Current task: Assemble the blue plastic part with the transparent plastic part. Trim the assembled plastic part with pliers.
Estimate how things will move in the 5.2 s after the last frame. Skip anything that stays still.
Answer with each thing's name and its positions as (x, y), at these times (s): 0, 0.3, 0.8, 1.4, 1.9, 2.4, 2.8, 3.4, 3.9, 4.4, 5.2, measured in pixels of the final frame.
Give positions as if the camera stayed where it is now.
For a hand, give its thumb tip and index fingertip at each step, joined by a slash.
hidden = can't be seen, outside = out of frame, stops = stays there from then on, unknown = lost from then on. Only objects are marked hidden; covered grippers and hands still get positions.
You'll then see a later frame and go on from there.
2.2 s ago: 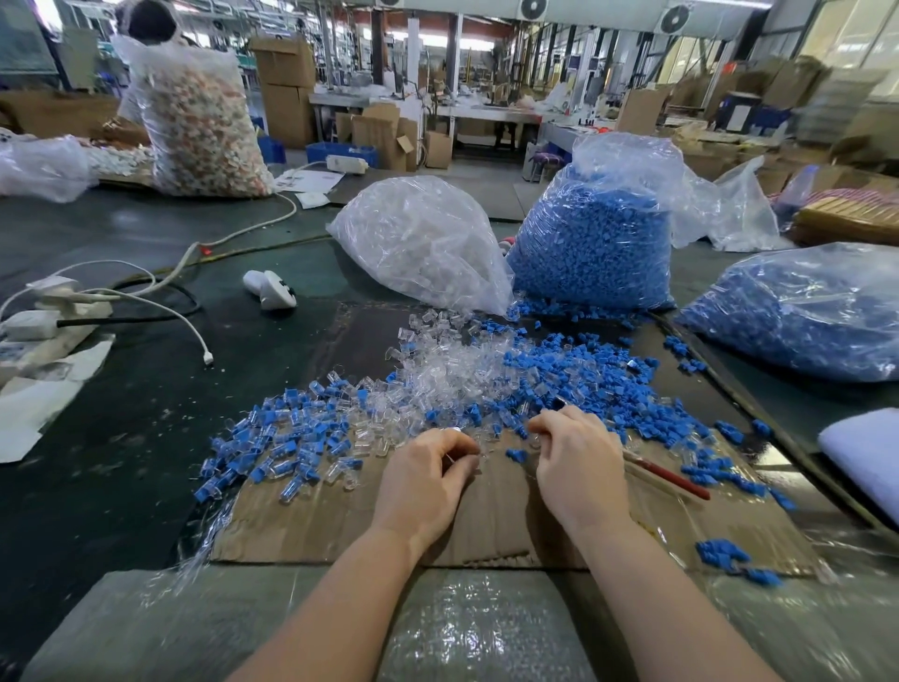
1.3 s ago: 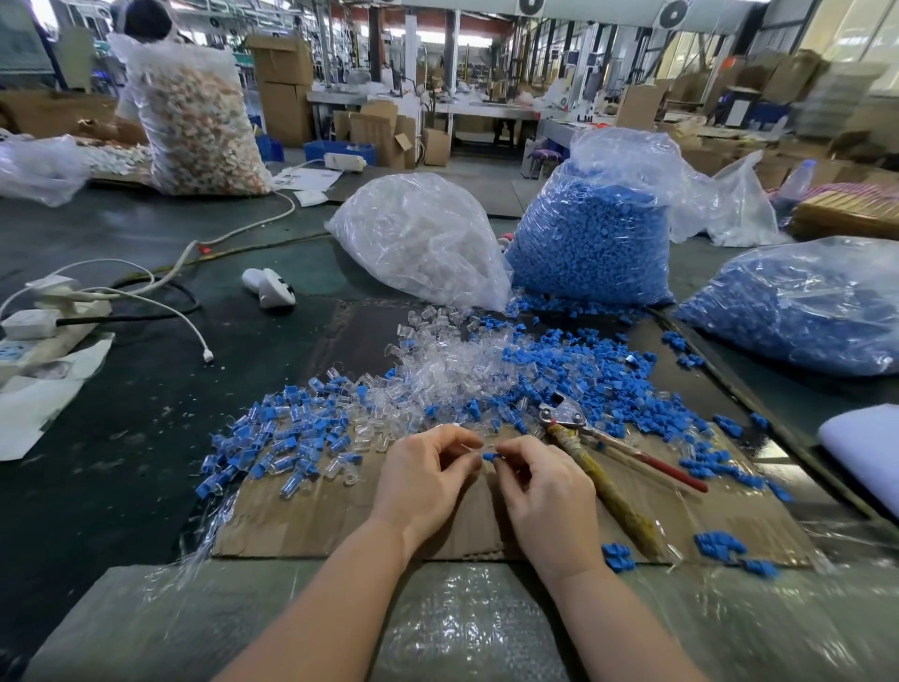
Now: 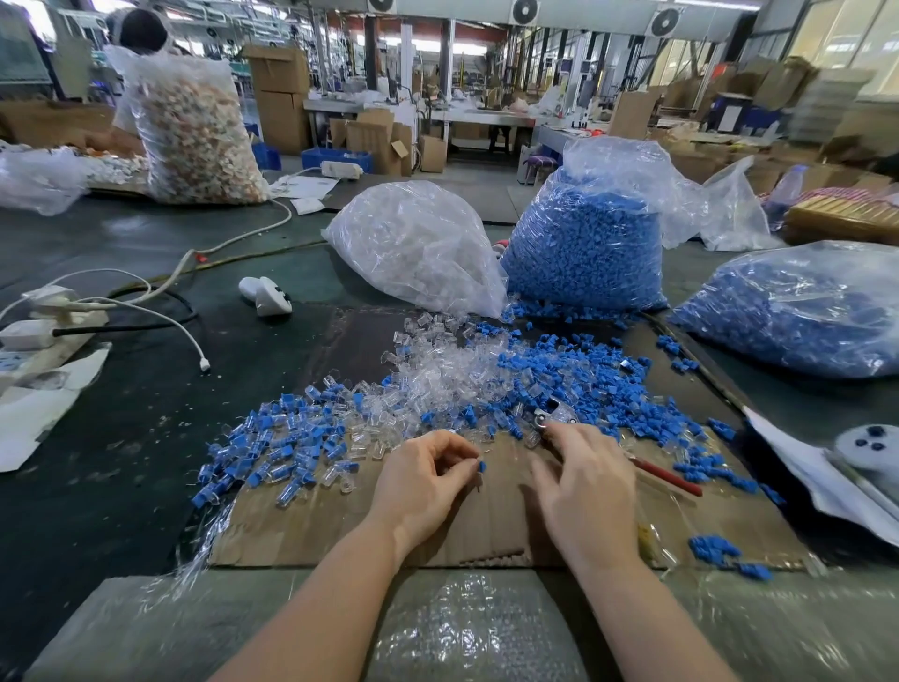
pliers with red and yellow handles: (607, 456) (592, 458) (558, 428) (514, 468) (517, 466) (544, 449) (595, 458) (600, 452) (610, 465) stops
small blue plastic part: (480, 465) (480, 465) (469, 435) (456, 413) (458, 414) hidden hidden hidden hidden hidden hidden
small transparent plastic part: (475, 460) (475, 459) (463, 432) hidden hidden hidden hidden hidden hidden hidden hidden
left hand: (479, 460)/(485, 457) (480, 459)/(484, 455) (463, 434)/(467, 429) (449, 411)/(454, 409) (450, 410)/(457, 409) (397, 393)/(401, 391) (300, 400)/(309, 389) (482, 440)/(481, 401) (488, 452)/(488, 434) (481, 458)/(483, 435) (473, 461)/(484, 428)
right hand: (525, 449)/(544, 418) (567, 456)/(621, 422) (546, 421)/(556, 445) (509, 498)/(505, 488) (509, 487)/(512, 486) (531, 473)/(520, 435) (579, 463)/(604, 416) (565, 453)/(576, 404) (522, 421)/(517, 422) (518, 427)/(501, 416) (500, 470)/(499, 463)

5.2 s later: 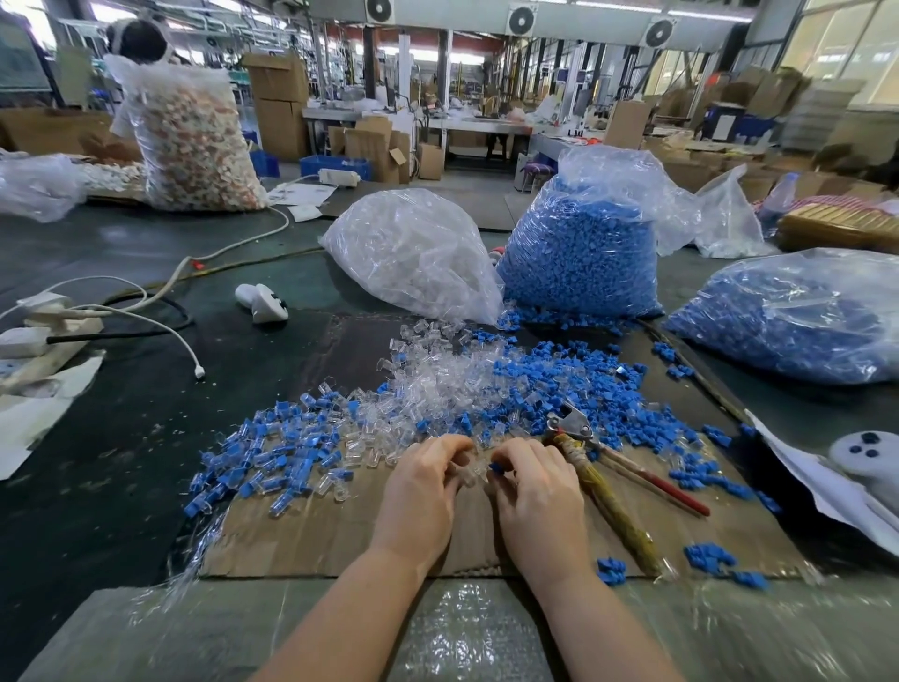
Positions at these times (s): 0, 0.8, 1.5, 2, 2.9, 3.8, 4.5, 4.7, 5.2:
pliers with red and yellow handles: (604, 475) (604, 475) (604, 475) (604, 475) (598, 462) (509, 480) (541, 455) (577, 456) (594, 472)
small blue plastic part: (496, 467) (487, 459) (479, 469) (478, 469) (475, 464) (455, 422) hidden hidden hidden
left hand: (468, 468)/(479, 435) (474, 471)/(482, 437) (471, 470)/(480, 463) (467, 464)/(482, 459) (469, 465)/(473, 459) (448, 424)/(450, 423) (402, 410)/(407, 411) (311, 404)/(317, 397) (409, 425)/(414, 413)
right hand: (495, 477)/(494, 470) (495, 466)/(493, 466) (480, 481)/(494, 492) (469, 481)/(472, 460) (584, 461)/(618, 445) (517, 508)/(504, 502) (535, 480)/(529, 438) (574, 474)/(583, 425) (570, 471)/(610, 426)

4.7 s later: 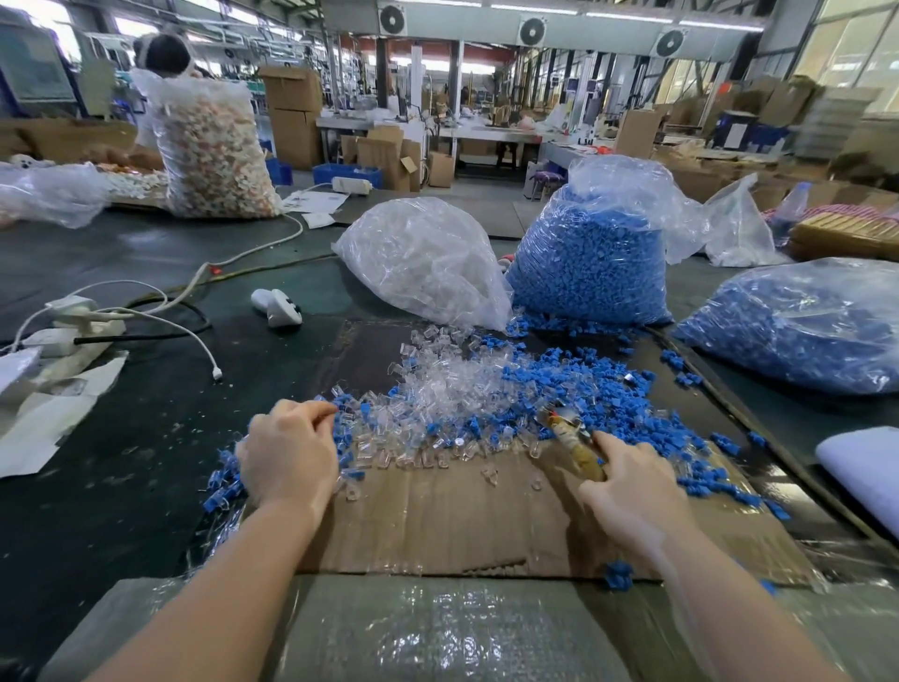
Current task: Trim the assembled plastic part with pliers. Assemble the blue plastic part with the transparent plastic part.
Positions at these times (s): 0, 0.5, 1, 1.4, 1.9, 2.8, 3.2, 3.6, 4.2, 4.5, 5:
pliers with red and yellow handles: (583, 457) (599, 473) (607, 475) stops
left hand: (325, 405)/(330, 398) (419, 428)/(424, 416) (497, 464)/(502, 435) (492, 458)/(492, 427) (493, 464)/(493, 437) (486, 473)/(491, 452) (488, 464)/(492, 446) (484, 472)/(487, 465) (477, 465)/(482, 462) (484, 475)/(488, 470) (485, 471)/(495, 463)
right hand: (581, 478)/(590, 431) (577, 476)/(617, 432) (547, 429)/(533, 385) (533, 416)/(512, 375) (516, 442)/(500, 437) (514, 529)/(516, 519) (502, 462)/(497, 456) (499, 477)/(497, 464) (492, 479)/(500, 491) (498, 484)/(508, 499) (489, 483)/(492, 465)

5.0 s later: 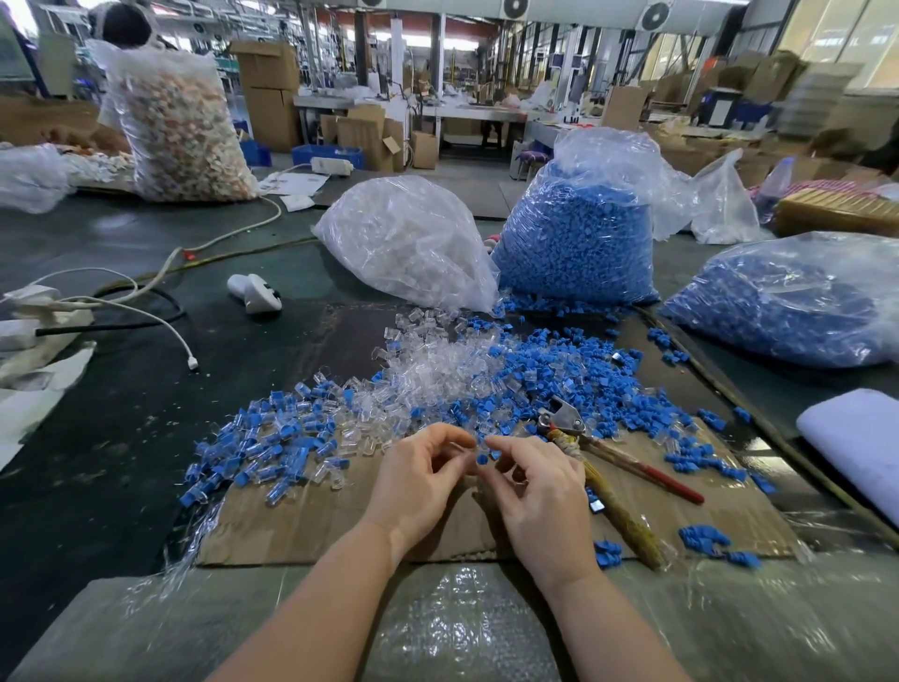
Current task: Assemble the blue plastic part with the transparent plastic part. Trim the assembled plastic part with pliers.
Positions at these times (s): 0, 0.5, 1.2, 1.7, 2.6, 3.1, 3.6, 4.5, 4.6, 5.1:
pliers with red and yellow handles: (600, 467) (600, 467) (584, 455) (541, 450) (496, 470) (528, 445) (591, 455) (603, 462) stops
small blue plastic part: (482, 457) (482, 461) (476, 459) (461, 426) (453, 413) hidden hidden hidden hidden hidden
left hand: (473, 455)/(483, 446) (476, 458)/(486, 448) (474, 455)/(476, 451) (459, 426)/(460, 422) (448, 415)/(448, 413) (393, 396)/(396, 395) (295, 403)/(297, 389) (480, 450)/(482, 435) (477, 450)/(477, 417) (478, 453)/(476, 444)
right hand: (477, 467)/(480, 448) (478, 471)/(476, 457) (578, 462)/(605, 431) (529, 470)/(528, 466) (506, 471)/(514, 482) (522, 461)/(513, 442) (575, 453)/(609, 409) (534, 429)/(535, 423) (534, 431)/(536, 423) (530, 434)/(532, 439)

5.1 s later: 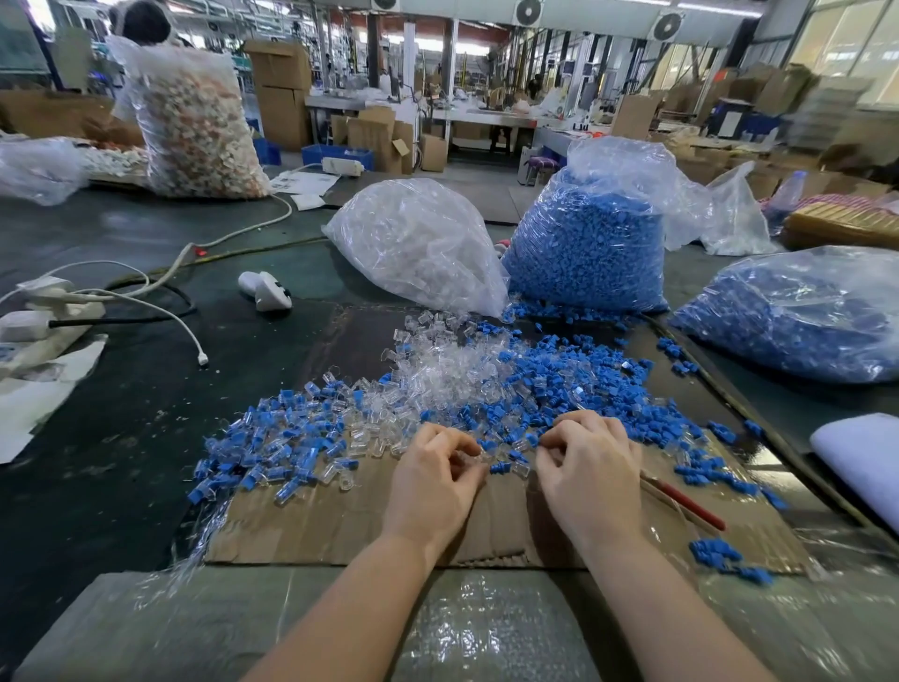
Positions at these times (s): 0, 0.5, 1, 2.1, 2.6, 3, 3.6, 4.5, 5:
pliers with red and yellow handles: (642, 477) (642, 477) (642, 477) (642, 477) (642, 477) (642, 477) (606, 459) (538, 458) (525, 472)
small blue plastic part: hidden (487, 464) (490, 464) (501, 465) (493, 464) (493, 465) (489, 463) (468, 413) (463, 416)
small transparent plastic part: (480, 458) (479, 456) (482, 462) (491, 468) (479, 457) (485, 461) (484, 459) (462, 417) hidden
left hand: (488, 459)/(487, 450) (477, 453)/(488, 446) (484, 461)/(494, 455) (490, 470)/(500, 462) (478, 464)/(492, 452) (483, 461)/(493, 455) (485, 461)/(490, 455) (463, 420)/(464, 414) (454, 417)/(459, 412)
right hand: (540, 442)/(542, 446) (495, 486)/(507, 489) (498, 463)/(506, 471) (500, 469)/(510, 485) (486, 475)/(486, 455) (490, 472)/(488, 455) (584, 447)/(611, 434) (511, 444)/(523, 479) (510, 489)/(518, 489)

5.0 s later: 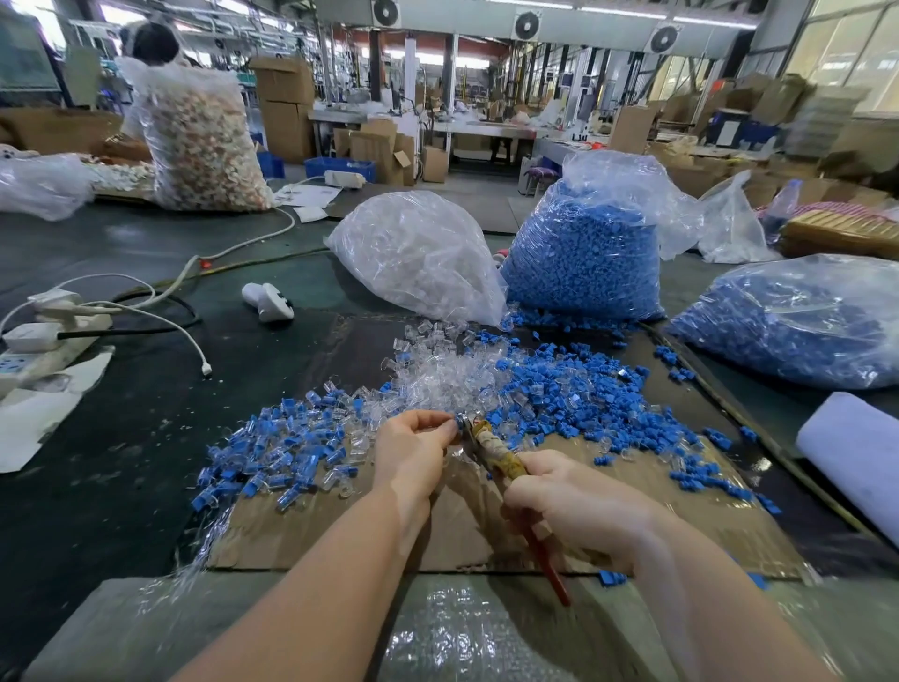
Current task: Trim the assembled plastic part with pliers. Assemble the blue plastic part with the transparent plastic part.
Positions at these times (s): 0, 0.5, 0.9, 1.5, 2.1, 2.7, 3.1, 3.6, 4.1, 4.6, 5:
pliers with red and yellow handles: (511, 474) (511, 465) (564, 459) (592, 467) (604, 471) stops
left hand: (451, 424)/(456, 419) (447, 420)/(452, 415) (304, 398)/(312, 392) (465, 451)/(472, 436) (500, 475)/(504, 463) (487, 464)/(487, 457) (475, 459)/(482, 456) (480, 468)/(489, 461) stops
right hand: (505, 495)/(512, 494) (489, 483)/(483, 467) (551, 468)/(563, 426) (572, 465)/(603, 421) (523, 463)/(516, 460) (500, 454)/(491, 449) (499, 450)/(493, 447) (495, 471)/(495, 468) (486, 478)/(486, 461) (487, 481)/(493, 484) (487, 485)/(483, 462)

